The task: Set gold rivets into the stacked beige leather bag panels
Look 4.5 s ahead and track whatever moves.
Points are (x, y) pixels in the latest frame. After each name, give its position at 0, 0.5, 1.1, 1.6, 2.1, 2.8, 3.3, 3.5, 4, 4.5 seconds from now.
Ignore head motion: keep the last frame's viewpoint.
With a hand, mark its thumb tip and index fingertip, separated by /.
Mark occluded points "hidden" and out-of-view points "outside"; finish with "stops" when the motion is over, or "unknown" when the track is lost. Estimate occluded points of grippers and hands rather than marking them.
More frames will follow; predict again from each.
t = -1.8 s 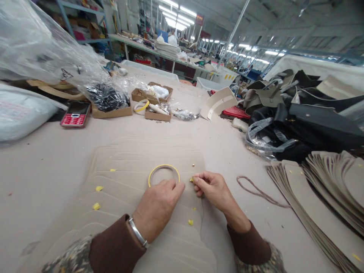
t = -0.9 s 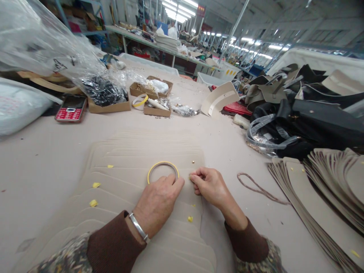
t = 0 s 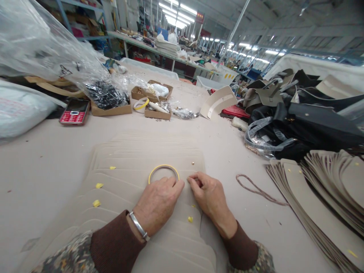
yellow tape roll: (164, 177) (172, 177) (171, 177) (168, 173) (166, 170) (165, 174) (171, 179) (174, 181) (175, 179) (175, 183)
small yellow tape piece: (191, 185) (191, 193) (191, 193) (191, 193) (191, 193) hidden hidden hidden hidden hidden
left hand: (173, 191)/(176, 194) (183, 190)/(192, 179) (185, 188)/(186, 189) (183, 185)/(183, 189) (176, 185)/(178, 188) (181, 190)/(184, 194) unknown
right hand: (191, 179)/(189, 181) (196, 187)/(190, 181) (195, 188)/(189, 190) (199, 171)/(197, 174) (196, 171)/(194, 174) (195, 171)/(193, 176) (185, 176)/(182, 175) (198, 188)/(188, 186) (194, 190)/(190, 195) (197, 184)/(197, 188)

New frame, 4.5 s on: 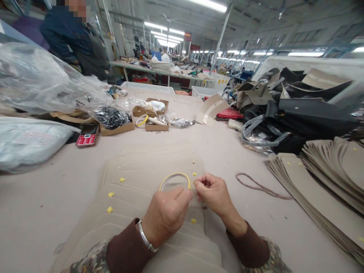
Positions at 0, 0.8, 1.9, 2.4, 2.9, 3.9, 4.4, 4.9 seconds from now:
yellow tape roll: (175, 186) (172, 186) hidden hidden (170, 177) (184, 165) (180, 168) (178, 171)
right hand: (195, 186)/(196, 190) (200, 199)/(199, 195) unknown

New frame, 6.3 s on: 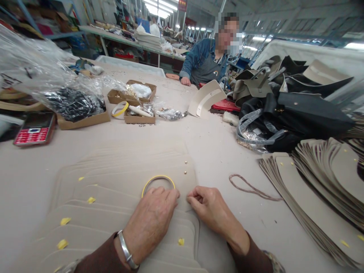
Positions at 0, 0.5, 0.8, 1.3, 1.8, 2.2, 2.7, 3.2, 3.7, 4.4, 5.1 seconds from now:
yellow tape roll: (159, 190) (158, 189) (157, 188) (162, 186) (164, 186) (162, 184) (157, 183) (156, 185) (159, 179) (162, 184) (163, 183)
small yellow tape piece: (190, 195) (189, 200) (189, 203) (188, 209) (188, 209) (188, 209) (188, 209) (188, 209) (188, 209) hidden hidden
small yellow tape piece: hidden hidden hidden hidden hidden hidden (185, 180) (185, 179) hidden hidden (189, 212)
left hand: (173, 202)/(176, 204) (173, 200)/(175, 203) (174, 199)/(176, 202) (176, 198)/(183, 180) (177, 201)/(184, 189) (176, 198)/(180, 205) (165, 198)/(172, 201) (164, 200)/(171, 204) (171, 194)/(175, 196) (175, 197)/(180, 181) (175, 192)/(178, 195)
right hand: (192, 198)/(188, 203) (195, 201)/(192, 205) (192, 199)/(189, 203) (191, 194)/(185, 188) (187, 198)/(181, 204) (186, 193)/(184, 197) (186, 178)/(186, 184) (188, 180)/(188, 180) (187, 181)/(185, 186) (183, 194)/(178, 198) (192, 176)/(190, 179)

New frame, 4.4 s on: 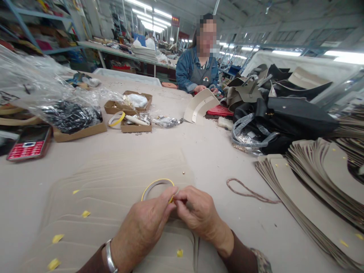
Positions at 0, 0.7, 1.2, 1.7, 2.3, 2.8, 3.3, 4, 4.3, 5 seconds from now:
yellow tape roll: (159, 193) (160, 191) (150, 185) (152, 189) (151, 189) (151, 189) (158, 190) (161, 192) (159, 190) (154, 186)
left hand: (172, 206)/(176, 189) (171, 201)/(174, 204) (165, 194)/(167, 195) (166, 199)/(166, 206) (166, 199)/(166, 205) (166, 200)/(166, 207) (169, 204)/(176, 198) (173, 205)/(179, 200) (170, 204)/(175, 212) (161, 201)/(167, 204)
right hand: (180, 202)/(175, 206) (189, 183)/(187, 186) (188, 177)/(186, 179) (191, 201)/(191, 206) (190, 199)/(189, 196) (192, 200)/(190, 205) (190, 210)/(189, 217) (184, 203)/(179, 209) (182, 197)/(181, 200) (184, 182)/(185, 187)

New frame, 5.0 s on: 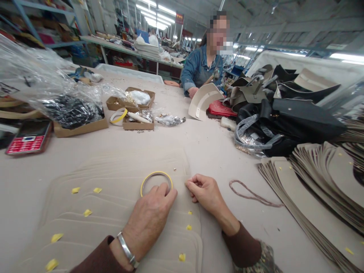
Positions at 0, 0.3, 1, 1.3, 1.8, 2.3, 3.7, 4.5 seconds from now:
yellow tape roll: (156, 186) (155, 186) (149, 184) (145, 175) (140, 181) (135, 201) (149, 200) (142, 197)
left hand: (163, 201)/(169, 204) (161, 201)/(168, 206) (160, 197)/(163, 202) (157, 187)/(160, 188) (152, 193)/(157, 197) (138, 220)/(145, 228) (163, 210)/(165, 217) (151, 212)/(159, 216)
right hand: (187, 183)/(188, 188) (190, 184)/(192, 184) (191, 182)/(188, 177) (190, 184)/(187, 183) (178, 192)/(176, 185) (179, 189)/(179, 184) (178, 207)/(171, 213) (176, 206)/(174, 213)

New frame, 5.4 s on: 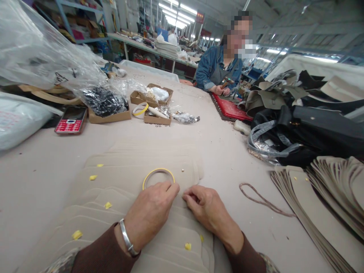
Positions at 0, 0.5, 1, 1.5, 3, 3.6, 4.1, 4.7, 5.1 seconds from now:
yellow tape roll: (159, 183) (168, 184) (165, 182) (158, 181) (162, 177) (165, 178) (164, 179) (158, 181) (157, 181)
left hand: (170, 195)/(174, 200) (184, 199)/(189, 181) (177, 193)/(180, 199) (168, 194)/(171, 199) (176, 189)/(182, 179) (179, 192)/(182, 185) (176, 189)/(177, 194) (170, 192)/(171, 198) (169, 192)/(171, 198)
right hand: (188, 199)/(186, 203) (189, 197)/(184, 193) (191, 195)/(185, 199) (187, 179)/(186, 184) (190, 189)/(185, 189) (188, 189)/(182, 195) (189, 178)/(188, 181) (189, 191)/(189, 194) (188, 195)/(185, 201)

